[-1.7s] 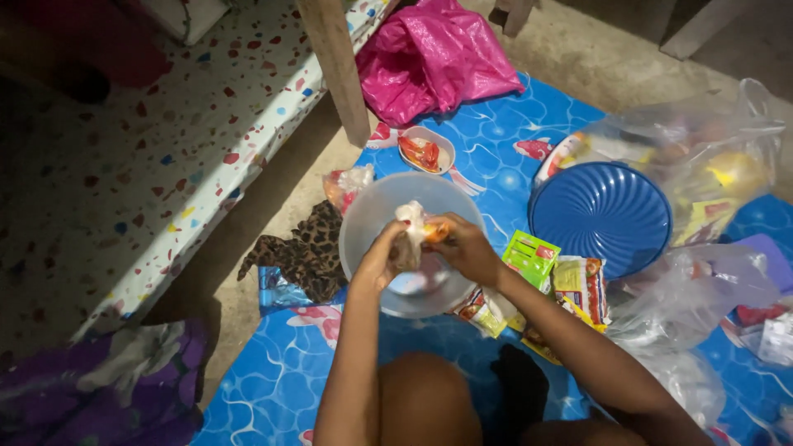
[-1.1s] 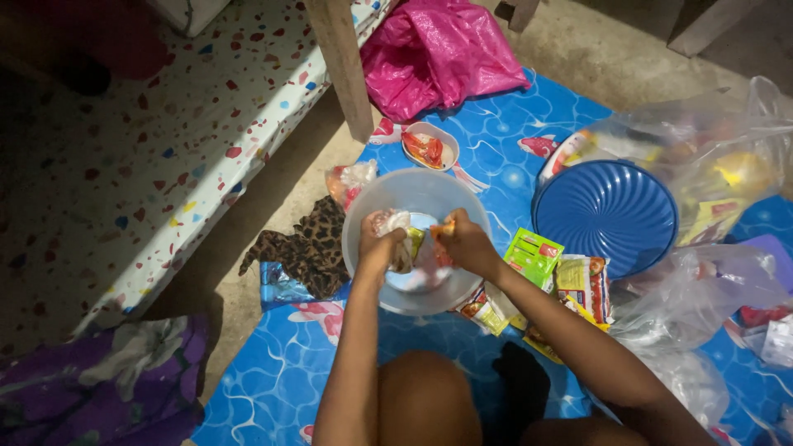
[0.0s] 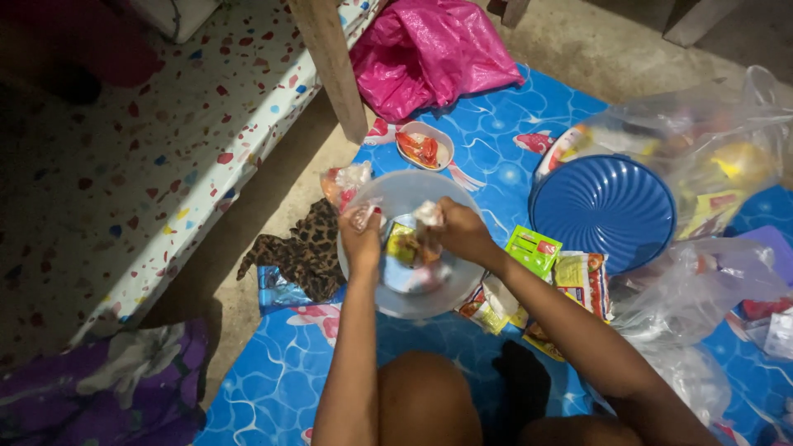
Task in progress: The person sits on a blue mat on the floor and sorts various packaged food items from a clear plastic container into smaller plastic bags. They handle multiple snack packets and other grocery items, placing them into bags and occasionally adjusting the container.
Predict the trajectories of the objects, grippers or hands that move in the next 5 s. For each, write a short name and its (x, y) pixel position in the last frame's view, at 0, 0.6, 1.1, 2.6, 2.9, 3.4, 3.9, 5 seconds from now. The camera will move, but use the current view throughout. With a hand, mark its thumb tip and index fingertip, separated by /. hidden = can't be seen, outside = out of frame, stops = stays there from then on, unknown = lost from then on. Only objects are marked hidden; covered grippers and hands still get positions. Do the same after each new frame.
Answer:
small knotted bag of reddish-brown spice: (362, 221) (400, 224) (414, 227) (459, 229) (452, 227) (443, 242) hidden (402, 235)
small knotted bag of brown spice: (428, 230) (445, 212) (471, 211) (568, 217) (561, 210) (561, 210) (561, 214) (613, 243)
left hand: (378, 214)/(366, 210) (388, 210)/(391, 214) (402, 206)/(423, 217) (452, 215)/(461, 218) (444, 212)/(455, 221) (444, 236)/(435, 237) (401, 228)/(380, 212) (579, 268)/(568, 244)
right hand: (424, 231)/(442, 220) (448, 219)/(458, 209) (483, 207)/(474, 201) (568, 181)/(514, 191) (561, 179)/(515, 186) (562, 189)/(521, 189) (565, 196)/(523, 194) (601, 236)/(565, 236)

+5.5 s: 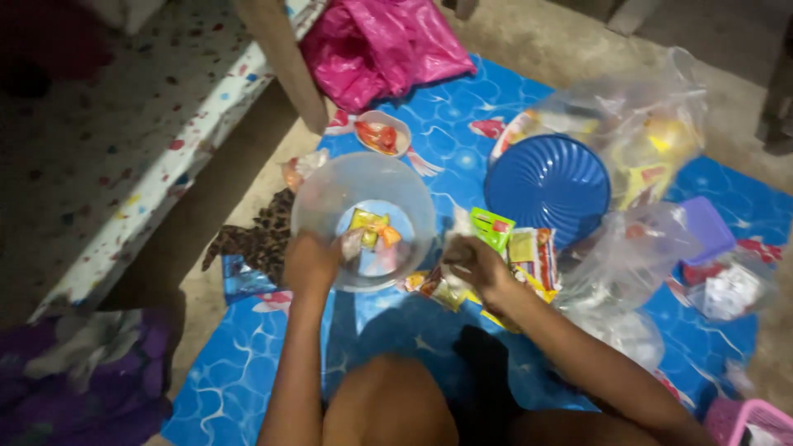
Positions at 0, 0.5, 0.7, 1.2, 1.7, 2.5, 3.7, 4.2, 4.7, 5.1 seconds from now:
clear round plastic container: (364, 222) (389, 176) (391, 164) stops
small knotted bag of brown spice: (457, 245) (438, 261) (424, 263) (391, 263) (363, 262) stops
leopard-print cloth: (258, 239) (258, 239) (258, 239) (258, 239) (274, 227) (247, 250) stops
blue pack of clear plastic bags: (249, 278) (249, 278) (249, 278) (249, 278) (249, 278) (251, 268) (271, 264) (256, 261) (269, 267) (267, 269)
left hand: (339, 240)/(320, 243) (401, 233)/(417, 237) (408, 237)/(417, 237) (332, 260)/(318, 243) (292, 266)/(288, 263) (264, 284)/(245, 275) (300, 283)/(291, 283) (280, 271)/(271, 276) (290, 280)/(291, 279) (285, 284)/(281, 278)
right hand: (467, 238)/(456, 242) (444, 259)/(435, 260) (437, 271)/(432, 271) (366, 257)/(363, 244) (305, 249)/(314, 240) (295, 300)/(291, 285) (317, 276)/(315, 279) (347, 276)/(344, 276) (321, 276)/(314, 263) (317, 285)/(317, 281)

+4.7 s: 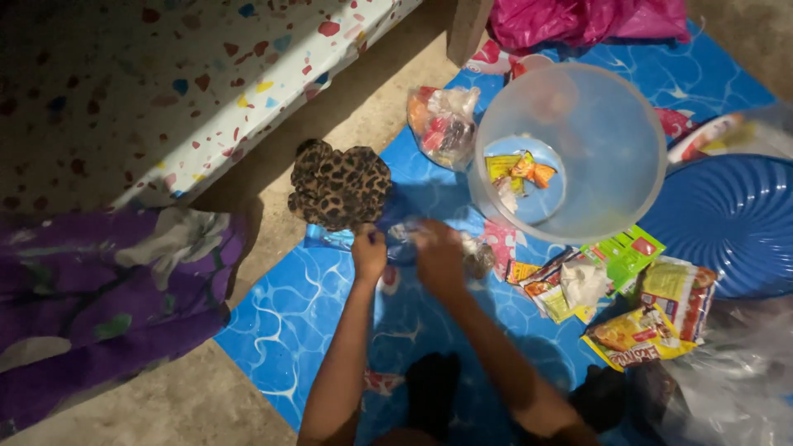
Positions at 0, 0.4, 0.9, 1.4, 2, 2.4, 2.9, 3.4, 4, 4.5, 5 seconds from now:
clear round plastic container: (567, 154) (567, 154) (567, 154) (567, 154) (567, 154) (567, 154) (567, 154) (567, 154) (541, 193) (551, 206) (557, 209)
small knotted bag of brown spice: (476, 256) (476, 256) (476, 256) (476, 256) (476, 256) (476, 256) (476, 256) (496, 239) hidden hidden hidden
small orange packet: (537, 172) (537, 172) (537, 172) (537, 172) (537, 172) (537, 172) (537, 172) (537, 172) (537, 172) (537, 172) (530, 190)
left hand: (377, 231)/(377, 229) (371, 233)/(368, 225) (361, 238)/(354, 222) (360, 228)/(357, 222) (366, 232)/(359, 216) (375, 232)/(362, 212) (430, 239)/(427, 208) (479, 222)/(486, 216) (437, 182)/(438, 171) (466, 186)/(463, 175) (475, 183)/(471, 166)
right hand: (421, 248)/(418, 231) (409, 251)/(408, 246) (386, 239)/(387, 237) (383, 239)/(374, 219) (386, 222)/(385, 223) (393, 233)/(393, 232) (439, 233)/(442, 230) (531, 239)/(518, 221) (602, 256)/(606, 222) (581, 198)/(576, 182) (495, 199)/(493, 197)

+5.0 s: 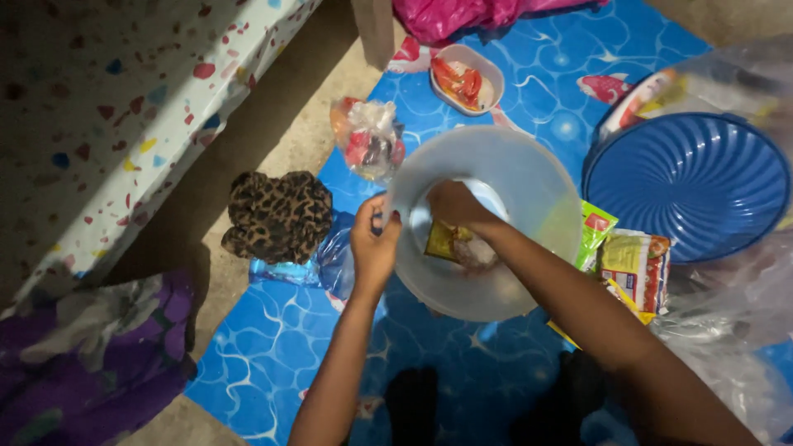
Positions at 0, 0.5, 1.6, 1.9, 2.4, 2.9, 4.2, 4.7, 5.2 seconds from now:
clear round plastic container: (482, 223) (480, 222) (352, 149) (454, 174) (472, 171) (482, 145) (474, 220) (483, 224) (486, 219)
small knotted bag of reddish-brown spice: (476, 254) hidden (504, 325) (498, 367) (507, 335) hidden outside (473, 278) (439, 261)
small orange packet: (462, 202) (464, 213) (504, 255) (488, 299) (509, 265) hidden (465, 228) (482, 213) (493, 204)
small yellow-green sachet: (444, 240) (440, 238) (475, 267) (466, 311) (488, 269) (514, 220) (444, 228) (430, 217) (430, 217)
left hand: (398, 213)/(391, 196) (394, 213)/(391, 203) (415, 259)/(403, 243) (452, 287)/(457, 280) (478, 286)/(483, 274) (480, 284)/(492, 272) (389, 239)/(386, 239) (396, 236)/(392, 244) (401, 232)/(401, 231)
right hand: (437, 210)/(436, 208) (462, 255)/(436, 217) (495, 293)/(481, 252) (485, 326)/(471, 297) (488, 281)/(483, 270) (510, 250)/(511, 224) (445, 257)/(449, 222) (464, 233)/(470, 200) (439, 213)/(440, 206)

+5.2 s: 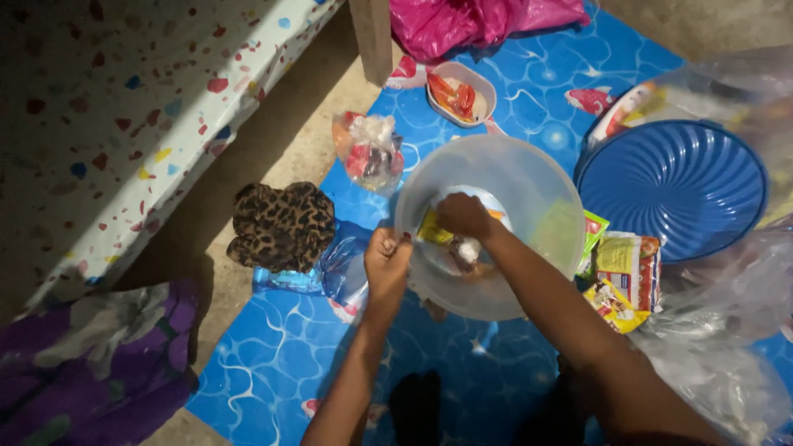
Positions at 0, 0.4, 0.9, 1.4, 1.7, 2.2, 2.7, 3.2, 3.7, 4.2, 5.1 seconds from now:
clear round plastic container: (488, 227) (488, 227) (492, 225) (489, 228) (491, 230) (490, 226) (490, 228) (484, 222) (478, 193) stops
small knotted bag of brown spice: (434, 308) (434, 308) (434, 308) (434, 308) (434, 308) (434, 308) (434, 308) (434, 308) (417, 293) (424, 300) (415, 322)
small orange packet: (493, 214) (491, 216) (487, 217) (484, 219) (474, 208) (456, 187) (453, 192) stops
small yellow-green sachet: (435, 228) (442, 226) (440, 210) (433, 212) (434, 221) (434, 221) (434, 217) (431, 217) (426, 209) stops
left hand: (407, 239)/(407, 238) (407, 239)/(405, 237) (413, 241)/(404, 242) (410, 245)/(406, 240) (410, 248)/(401, 247) (410, 245)/(403, 244) (411, 242)/(405, 243) (408, 240)/(403, 243) (369, 266)/(379, 269) (417, 312)/(401, 299) (429, 339)/(425, 327)
right hand: (440, 223)/(442, 217) (437, 218)/(444, 216) (455, 204)/(457, 199) (429, 233)/(428, 227) (456, 216)/(459, 213) (459, 214)/(458, 208) (453, 229)/(446, 226) (442, 213)/(457, 206) (426, 320)/(426, 317) (426, 312)/(421, 297) (433, 326)/(428, 315)

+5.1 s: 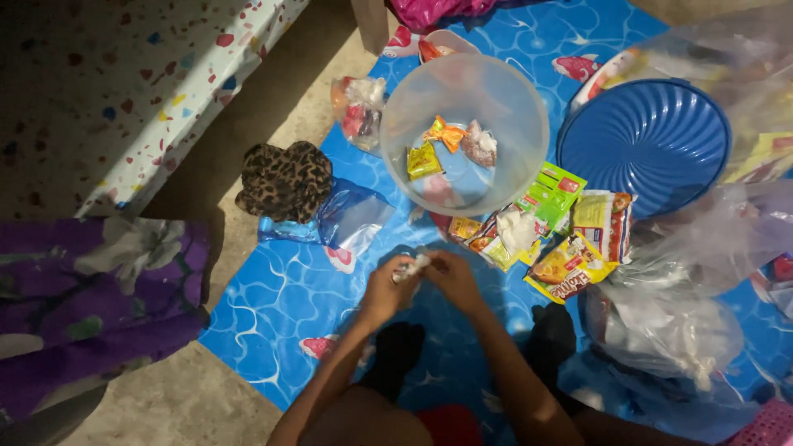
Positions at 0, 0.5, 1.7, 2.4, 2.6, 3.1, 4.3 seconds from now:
small knotted bag of brown spice: (410, 269) (427, 263) (413, 269) (418, 271) (410, 270) (414, 266) (412, 257)
left hand: (419, 276)/(416, 266) (428, 267)/(424, 257) (410, 273)/(408, 257) (408, 274)/(414, 257) (410, 272)/(410, 261) (404, 263)/(407, 257) (386, 259)/(392, 261)
right hand: (425, 271)/(421, 262) (478, 248)/(458, 246) (426, 265)/(420, 266) (415, 271)/(425, 261) (416, 272)/(420, 261) (430, 277)/(427, 255) (447, 260)/(436, 250)

